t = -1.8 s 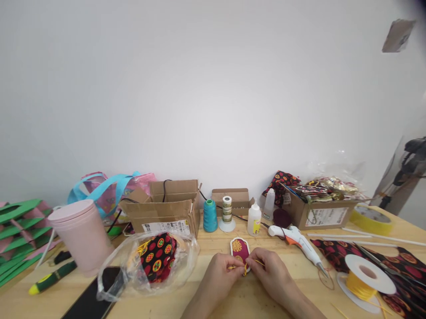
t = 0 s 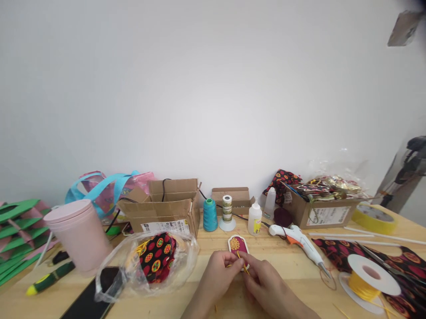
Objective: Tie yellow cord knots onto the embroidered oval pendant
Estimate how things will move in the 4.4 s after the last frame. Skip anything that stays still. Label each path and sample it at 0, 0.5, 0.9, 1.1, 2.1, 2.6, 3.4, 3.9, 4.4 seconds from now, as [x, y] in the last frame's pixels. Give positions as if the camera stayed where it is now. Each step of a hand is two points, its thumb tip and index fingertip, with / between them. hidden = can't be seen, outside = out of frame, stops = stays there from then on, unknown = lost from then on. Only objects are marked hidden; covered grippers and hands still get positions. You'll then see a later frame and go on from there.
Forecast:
left hand: [243, 258]/[245, 269] [247, 264]/[247, 277] [245, 259]/[244, 274] [246, 262]/[245, 272] [246, 263]/[242, 265] [247, 264]/[244, 257] [245, 269]/[244, 261] [247, 268]/[248, 261] [247, 270]/[246, 267]
right hand: [249, 273]/[236, 255] [250, 281]/[234, 263] [249, 266]/[245, 279] [249, 266]/[244, 275] [251, 266]/[248, 269] [246, 261]/[243, 274] [305, 272]/[288, 305] [257, 275]/[257, 276] [274, 272]/[273, 278]

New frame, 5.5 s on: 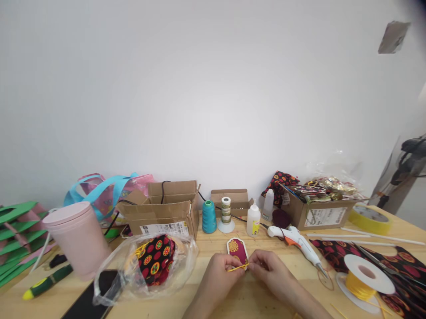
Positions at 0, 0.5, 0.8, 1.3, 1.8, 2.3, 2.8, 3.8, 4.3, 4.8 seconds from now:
right hand: [250, 264]/[248, 270] [247, 265]/[241, 269] [247, 262]/[242, 266] [246, 258]/[245, 266] [246, 260]/[246, 267] [245, 260]/[244, 266] [243, 260]/[241, 265] [245, 259]/[243, 264] [246, 258]/[245, 263] [245, 262]/[241, 268]

